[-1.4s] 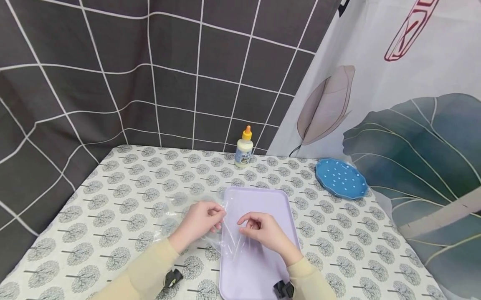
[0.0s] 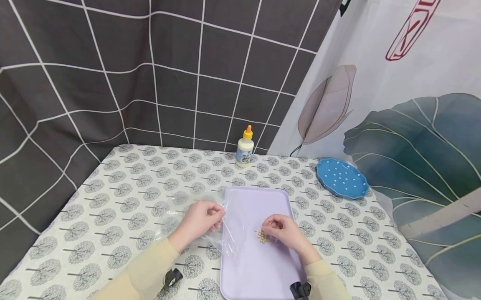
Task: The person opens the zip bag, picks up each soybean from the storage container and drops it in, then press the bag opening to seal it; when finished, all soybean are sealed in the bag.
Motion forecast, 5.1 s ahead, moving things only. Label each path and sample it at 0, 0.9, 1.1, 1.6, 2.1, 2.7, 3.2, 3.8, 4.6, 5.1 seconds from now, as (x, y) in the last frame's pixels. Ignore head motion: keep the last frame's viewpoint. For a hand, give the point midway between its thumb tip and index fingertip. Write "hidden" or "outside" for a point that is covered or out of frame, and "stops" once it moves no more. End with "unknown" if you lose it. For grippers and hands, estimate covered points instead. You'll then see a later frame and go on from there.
small yellow soybean: hidden hidden hidden (267, 240) (266, 235) (253, 225) (244, 228) hidden hidden hidden
right hand: (266, 229) (271, 243) (271, 243) (271, 243) (269, 237) (257, 229) (247, 231) (250, 229) (264, 236) (269, 240)

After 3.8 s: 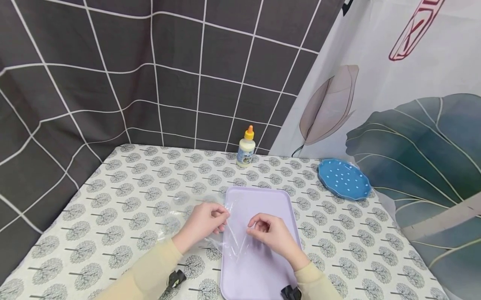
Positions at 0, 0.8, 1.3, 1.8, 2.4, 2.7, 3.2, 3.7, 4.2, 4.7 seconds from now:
small yellow soybean: hidden hidden hidden hidden hidden (267, 240) (267, 232) (253, 225) (242, 231) hidden
right hand: (251, 230) (266, 237) (270, 241) (270, 243) (270, 243) (270, 243) (270, 234) (256, 229) (246, 234) (252, 232)

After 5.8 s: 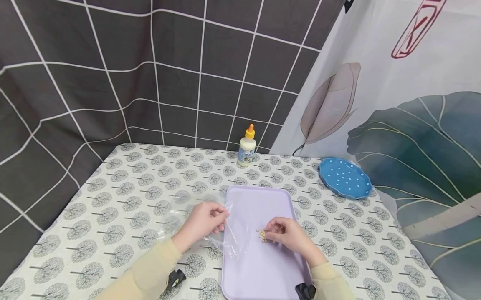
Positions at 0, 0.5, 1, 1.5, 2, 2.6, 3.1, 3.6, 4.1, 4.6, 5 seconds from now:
small yellow soybean: hidden hidden (267, 239) (263, 229) (253, 226) (243, 229) hidden hidden hidden hidden hidden
right hand: (269, 235) (271, 241) (271, 242) (267, 233) (257, 231) (246, 233) (251, 231) (260, 228) (268, 226) (268, 232) (268, 233)

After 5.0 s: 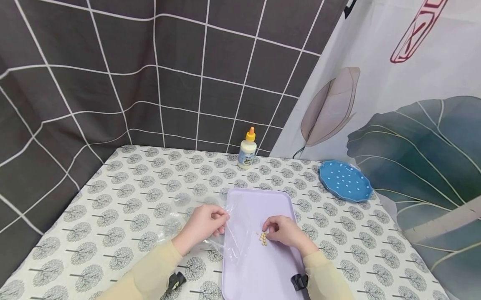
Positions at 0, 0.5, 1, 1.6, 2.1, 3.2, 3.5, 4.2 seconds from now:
small yellow soybean: hidden (266, 234) (265, 232) (253, 226) (244, 229) hidden hidden hidden
right hand: (269, 236) (269, 236) (269, 234) (257, 230) (248, 232) (263, 231) (268, 239) (268, 246)

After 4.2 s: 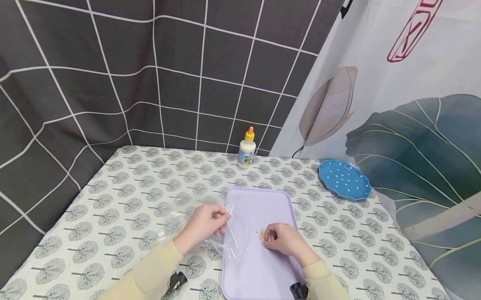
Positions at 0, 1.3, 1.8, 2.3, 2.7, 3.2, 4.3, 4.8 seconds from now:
small yellow soybean: (265, 242) (255, 226) (245, 229) hidden hidden hidden hidden hidden
right hand: (268, 245) (258, 230) (248, 232) (257, 228) (262, 230) (266, 234) (265, 237) (264, 246)

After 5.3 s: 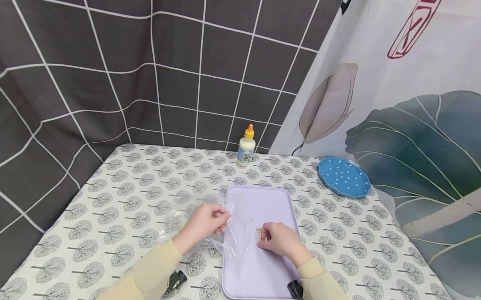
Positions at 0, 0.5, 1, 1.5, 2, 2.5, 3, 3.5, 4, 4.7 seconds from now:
small yellow soybean: hidden (260, 240) (252, 223) (245, 227) hidden hidden hidden hidden hidden hidden
right hand: (263, 245) (264, 240) (256, 227) (249, 230) (252, 227) (260, 222) (260, 219) (254, 222) stops

